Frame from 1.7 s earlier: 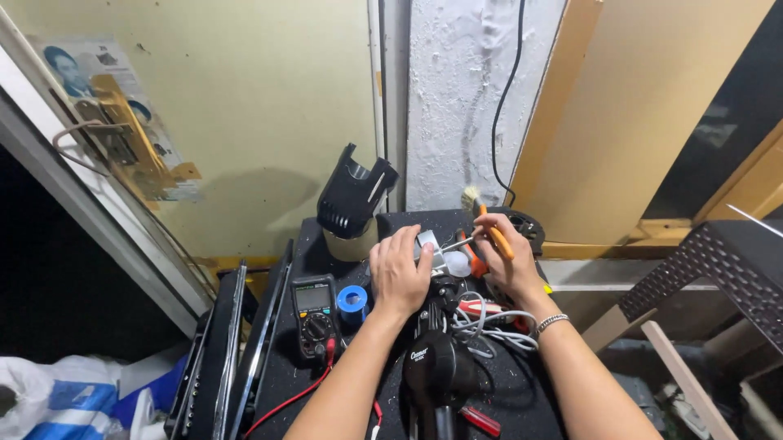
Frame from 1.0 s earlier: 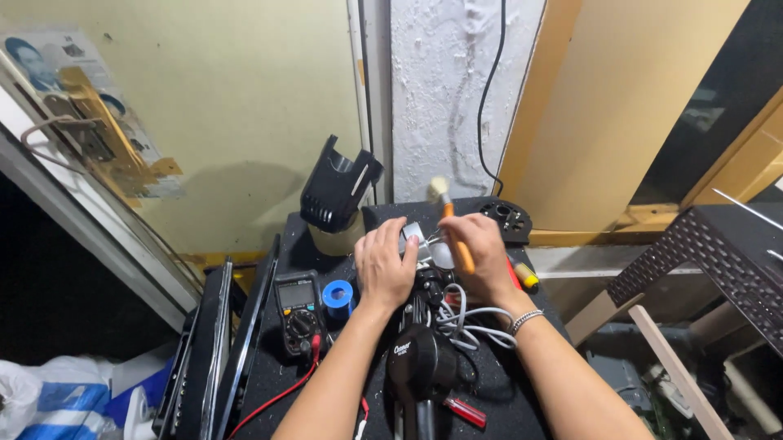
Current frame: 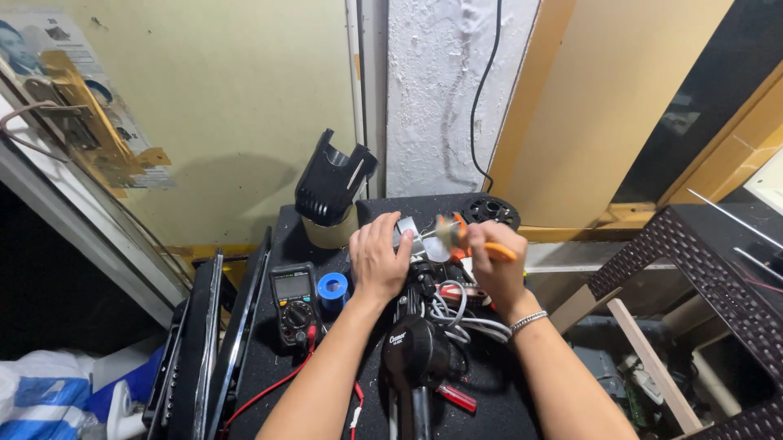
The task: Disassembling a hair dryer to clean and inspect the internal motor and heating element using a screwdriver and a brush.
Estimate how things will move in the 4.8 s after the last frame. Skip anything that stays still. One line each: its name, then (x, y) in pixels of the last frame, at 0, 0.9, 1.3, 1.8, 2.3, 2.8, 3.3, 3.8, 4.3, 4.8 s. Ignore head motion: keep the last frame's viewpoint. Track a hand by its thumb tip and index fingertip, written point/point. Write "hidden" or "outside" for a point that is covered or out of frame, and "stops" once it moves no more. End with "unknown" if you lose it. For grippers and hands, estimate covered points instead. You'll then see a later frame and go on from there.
orange-handled paintbrush: (471, 241) (445, 239) stops
left hand: (411, 233)/(399, 215) (410, 234)/(399, 217) (406, 236)/(396, 217) (407, 233)/(400, 216) (409, 233)/(402, 216) (406, 236)/(394, 218) (406, 234)/(395, 218) (395, 237)/(388, 221) (403, 234)/(398, 219) (411, 233)/(364, 197)
right hand: (469, 225)/(466, 246) (460, 236)/(454, 231) (452, 223)/(449, 233) (458, 226)/(450, 226) (454, 226)/(447, 221) (447, 225)/(442, 222) (466, 221)/(463, 214) (454, 215)/(452, 219) (455, 222)/(451, 220) (458, 222)/(452, 224)

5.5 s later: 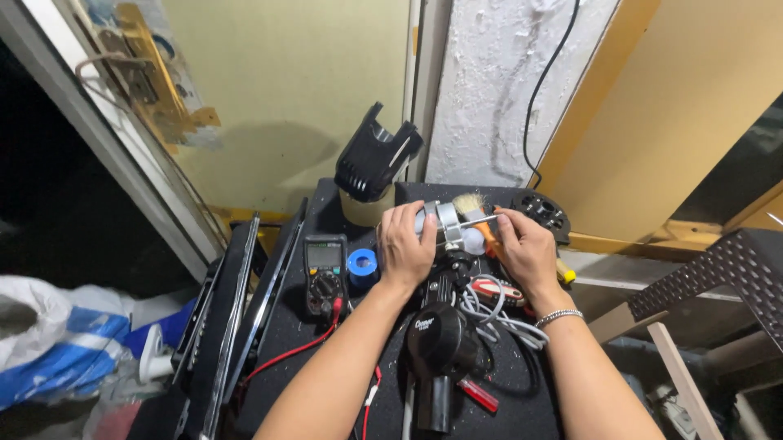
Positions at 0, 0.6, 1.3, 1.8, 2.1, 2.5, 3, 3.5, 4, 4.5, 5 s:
yellow and black screwdriver: (564, 271) (564, 271) (556, 262) (551, 255) (558, 273) (573, 282) (559, 282) (561, 287) (567, 284) (571, 279) (575, 279)
silver electric motor: (440, 225) (440, 227) (430, 227) (430, 227) (430, 227) (430, 227) (430, 227) (430, 227) (442, 238) (417, 226) (424, 229)
black plastic appliance body with tube: (438, 341) (438, 341) (438, 341) (438, 341) (438, 341) (438, 341) (438, 341) (435, 293) (467, 198) (474, 152) (469, 143)
left hand: (433, 217)/(424, 203) (434, 216)/(425, 203) (454, 211)/(458, 172) outside outside outside/(262, 413) outside/(411, 371) (451, 344)/(431, 311) (529, 198)/(485, 181) (525, 145)/(513, 127) (519, 123)/(489, 112)
right hand: (504, 217)/(496, 211) (508, 216)/(500, 209) (542, 212)/(541, 221) (541, 260)/(543, 267) (559, 282)/(558, 287) (570, 300)/(567, 297) (562, 296)/(558, 298) (559, 295)/(559, 296) (563, 293)/(563, 293) (567, 292)/(568, 289) (572, 294)/(576, 292)

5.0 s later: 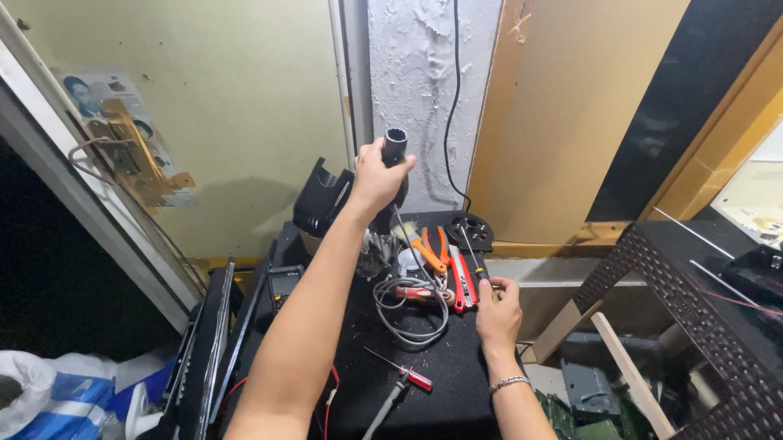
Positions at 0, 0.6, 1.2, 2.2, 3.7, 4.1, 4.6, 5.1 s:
yellow and black screwdriver: (480, 271) (487, 281) (499, 289) (390, 185) hidden hidden hidden (361, 182)
silver electric motor: (379, 252) (381, 255) (383, 261) (389, 256) (400, 259) (405, 263) (396, 257) (399, 255)
black plastic appliance body with tube: (394, 177) (393, 168) (379, 170) (380, 177) (437, 171) (444, 189) (425, 164) (424, 151)
left hand: (417, 161)/(397, 154) (408, 149)/(388, 144) (396, 177)/(353, 156) (392, 255)/(348, 199) (400, 264)/(375, 207) (405, 263)/(378, 214) (401, 253)/(363, 206) (399, 256)/(362, 206)
right hand: (484, 284)/(490, 283) (483, 285)/(491, 276) (490, 289)/(505, 278) (387, 183)/(397, 153) (363, 176)/(359, 180) (363, 182)/(360, 199) (366, 175)/(359, 179) (366, 177)/(367, 170)

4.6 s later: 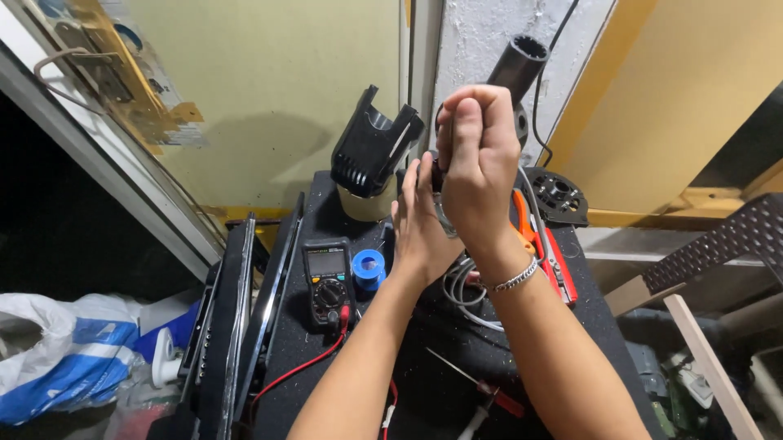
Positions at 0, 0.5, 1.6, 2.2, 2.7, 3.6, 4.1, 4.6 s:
black plastic appliance body with tube: (511, 98) (511, 78) (496, 124) (518, 79) (521, 99) (529, 114) (533, 123) (534, 120)
left hand: (474, 224)/(425, 156) (471, 228)/(424, 156) (473, 219)/(427, 158) (460, 233)/(410, 162) (459, 233)/(414, 162) (466, 239)/(411, 167) (480, 233)/(423, 164) (471, 235)/(420, 165)
right hand: (466, 105)/(449, 112) (465, 109)/(466, 96) (426, 95)/(409, 112) (469, 121)/(448, 100) (459, 121)/(422, 103) (457, 119)/(441, 120) (446, 106)/(422, 109) (442, 106)/(431, 112)

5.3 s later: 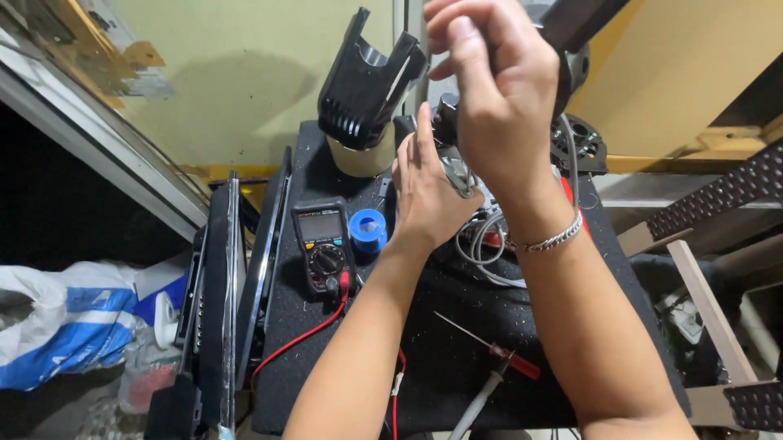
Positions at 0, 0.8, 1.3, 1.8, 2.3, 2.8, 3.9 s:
yellow and black screwdriver: hidden hidden hidden hidden (510, 82) (467, 135) (485, 98)
black plastic appliance body with tube: (566, 49) outside (466, 57) (463, 59) (462, 57) (447, 61) (456, 63)
right hand: (461, 22)/(431, 34) (505, 46)/(462, 23) (516, 34)/outside (518, 35)/outside (528, 26)/outside (454, 12)/(449, 19) (494, 42)/(481, 20)

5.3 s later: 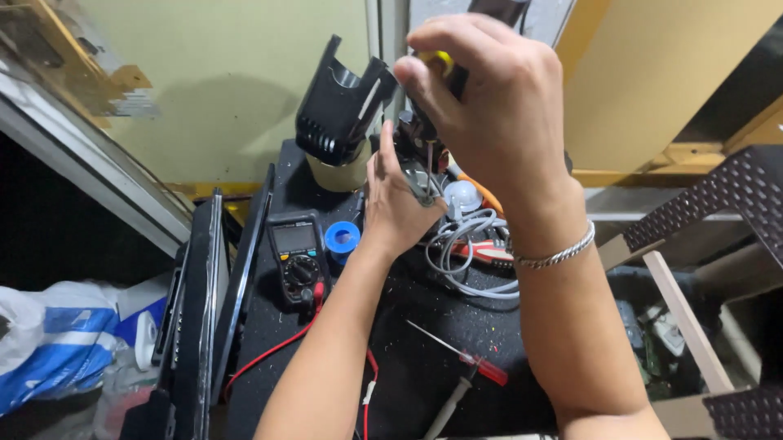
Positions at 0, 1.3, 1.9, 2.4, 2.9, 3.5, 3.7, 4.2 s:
yellow and black screwdriver: (433, 112) (432, 118) (418, 119) (435, 111) (435, 120) (435, 120) (434, 130) (433, 119)
black plastic appliance body with tube: (455, 79) (452, 73) (434, 85) (455, 74) (427, 86) (472, 27) (492, 14) (480, 17)
right hand: (400, 63)/(414, 55) (428, 64)/(419, 57) (425, 54)/(411, 52) (438, 74)/(424, 55) (431, 62)/(415, 58) (407, 64)/(410, 54) (411, 56)/(411, 51) (412, 72)/(427, 45)

